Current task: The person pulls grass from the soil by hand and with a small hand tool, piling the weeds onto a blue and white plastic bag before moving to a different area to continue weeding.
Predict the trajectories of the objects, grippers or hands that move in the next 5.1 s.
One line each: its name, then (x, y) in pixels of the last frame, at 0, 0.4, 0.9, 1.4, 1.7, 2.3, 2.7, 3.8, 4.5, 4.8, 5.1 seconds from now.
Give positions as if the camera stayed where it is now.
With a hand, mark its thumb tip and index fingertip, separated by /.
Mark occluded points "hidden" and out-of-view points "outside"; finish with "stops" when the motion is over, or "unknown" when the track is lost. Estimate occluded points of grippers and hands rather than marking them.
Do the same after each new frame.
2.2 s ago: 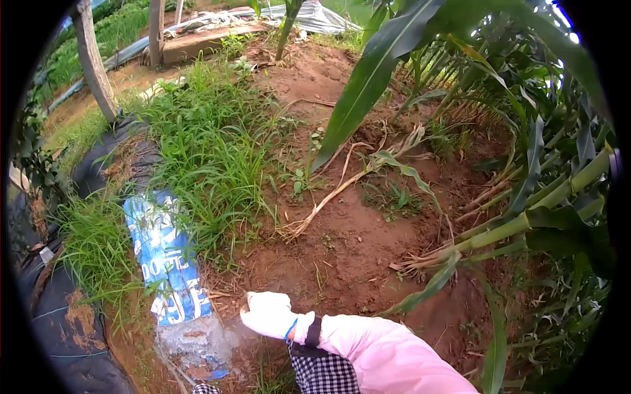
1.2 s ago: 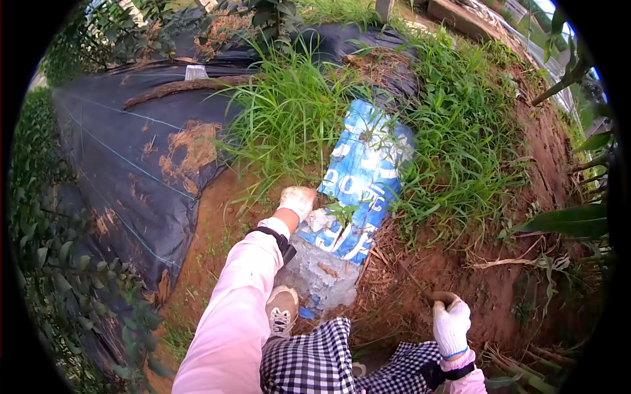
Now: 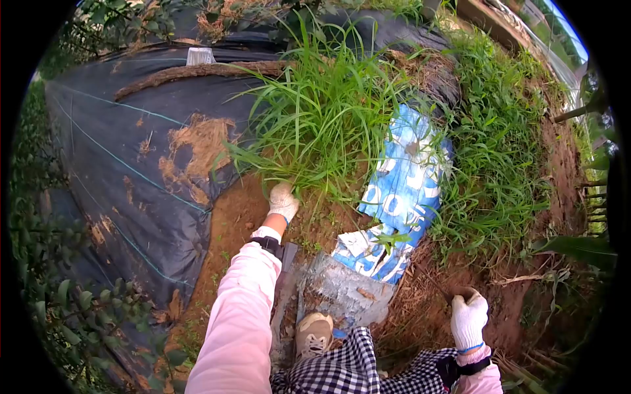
small hand hoe with wooden handle: (441, 290) (438, 286) (439, 285) (426, 291) (422, 232) (422, 153) stops
left hand: (297, 191)/(293, 181) (288, 182)/(286, 175) (272, 165)/(270, 155) (288, 190)/(287, 182) (324, 189)/(327, 181) (310, 164)/(304, 160) (251, 171)/(243, 171) (280, 153)/(271, 150) (306, 150)/(300, 141) (309, 146)/(300, 138) (293, 152)/(290, 145)
right hand: (461, 297)/(457, 294) (461, 294)/(458, 291) (458, 294)/(460, 288) (473, 317)/(466, 310) (469, 257)/(461, 248) (407, 167)/(414, 185) stops

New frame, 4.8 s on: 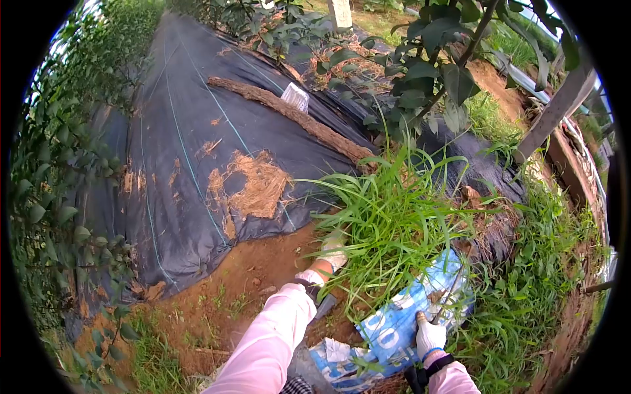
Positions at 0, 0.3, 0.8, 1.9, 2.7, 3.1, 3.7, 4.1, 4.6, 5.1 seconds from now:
bunch of long green grass: (389, 222) (389, 222) (393, 224) (386, 227) (376, 218) (389, 247) (383, 216) (392, 216) (387, 238) (358, 216)
left hand: (349, 243)/(346, 230) (331, 243)/(332, 234) (356, 271)/(360, 260) (334, 277)/(337, 271) (338, 247)/(342, 245) (342, 296)/(345, 291) (370, 248)/(363, 246) (396, 232)/(400, 225) (381, 271)/(377, 261) (365, 206)/(362, 197)

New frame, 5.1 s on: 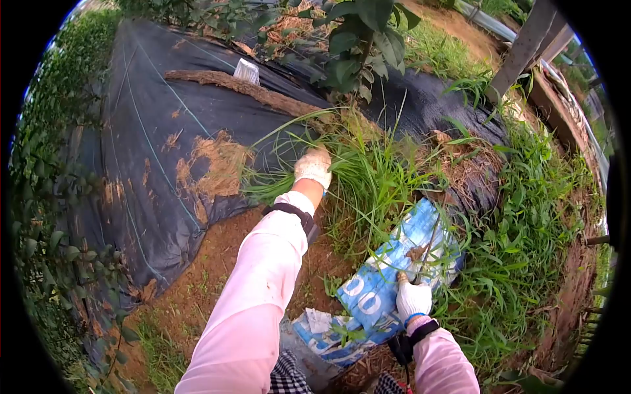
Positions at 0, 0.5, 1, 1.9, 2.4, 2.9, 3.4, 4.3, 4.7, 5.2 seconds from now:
small hand hoe with wooden handle: (424, 260) (424, 261) (423, 260) (422, 261) (423, 260) (424, 258) (424, 257) (396, 261) (398, 263) (345, 312)
bunch of long green grass: (320, 177) (281, 221) (309, 224) (343, 269) (367, 187) (370, 179) (378, 188) (157, 304) (176, 389) (176, 389)
left hand: (324, 166)/(321, 157) (281, 242)/(282, 232) (306, 228)/(310, 224) (342, 275)/(356, 270) (365, 190)/(365, 178) (367, 182)/(366, 173) (382, 198)/(391, 183) (167, 326)/(159, 305) outside outside/(243, 372)
right hand: (401, 275)/(408, 286) (400, 273)/(403, 288) (402, 276)/(405, 286) (398, 280)/(403, 289) (402, 274)/(406, 288) (402, 273)/(406, 287) (402, 273)/(405, 289) (402, 272)/(405, 291) (404, 272)/(403, 287) (340, 355)/(343, 359)

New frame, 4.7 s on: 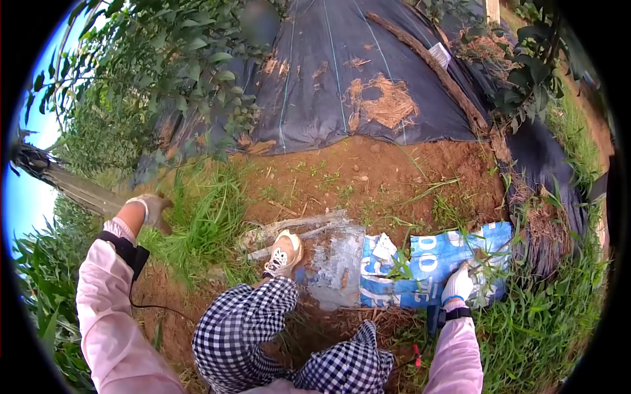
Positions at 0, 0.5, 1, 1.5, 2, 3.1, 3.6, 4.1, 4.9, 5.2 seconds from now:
small hand hoe with wooden handle: (466, 251) (428, 233) (299, 256) stops
bunch of leafy weeds with roots: hidden hidden (442, 215) (442, 215) (435, 202) (419, 215) (432, 204) (420, 229) (462, 198) (444, 197)
left hand: (167, 234)/(169, 202) (363, 235)/(352, 202) (304, 272)/(305, 278) stops
right hand: (466, 259)/(454, 275) (397, 266)/(393, 274) (395, 280)/(409, 274) (406, 232)/(432, 216) (424, 209)/(435, 207) (406, 221)/(418, 228) (419, 209)/(428, 216) (409, 235)/(422, 233) (450, 199)/(462, 211) (429, 205)/(438, 216)

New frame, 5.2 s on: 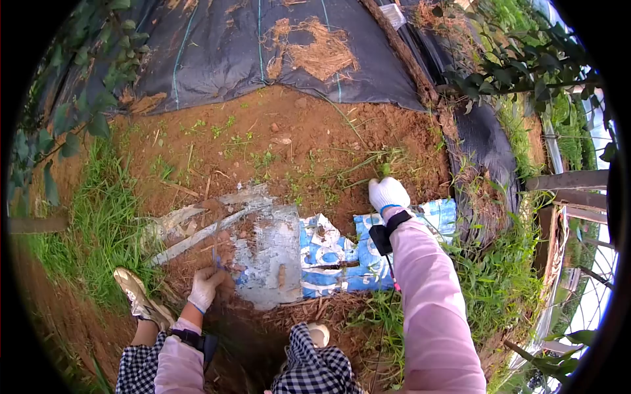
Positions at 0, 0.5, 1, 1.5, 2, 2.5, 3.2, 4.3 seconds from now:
bunch of leafy weeds with roots: (385, 167) (429, 236) (438, 241) (443, 244) (452, 243) (456, 238) (457, 214) (456, 239)
right hand: (374, 179)/(382, 190) (423, 244)/(442, 234) (433, 247)/(447, 234) (436, 250)/(444, 255) (444, 242)/(457, 247) (449, 242)/(447, 243) (456, 222)/(457, 223) (445, 246)/(446, 261)

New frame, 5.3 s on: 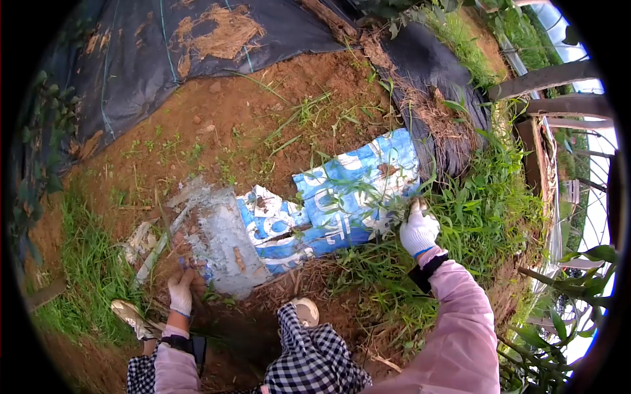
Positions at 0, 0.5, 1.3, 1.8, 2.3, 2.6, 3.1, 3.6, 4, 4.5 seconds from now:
bunch of leafy weeds with roots: (394, 202) (396, 215) (363, 277) (366, 269) (437, 200) (359, 177) (249, 175) stops
right hand: (403, 220)/(419, 199) (403, 236)/(411, 240) (348, 312)/(357, 298) (365, 284)/(373, 285) (461, 213)/(461, 213) (360, 181)/(375, 185) (339, 281)/(360, 258) (359, 260)/(370, 239) (350, 298)/(361, 286) (359, 286)/(368, 275)

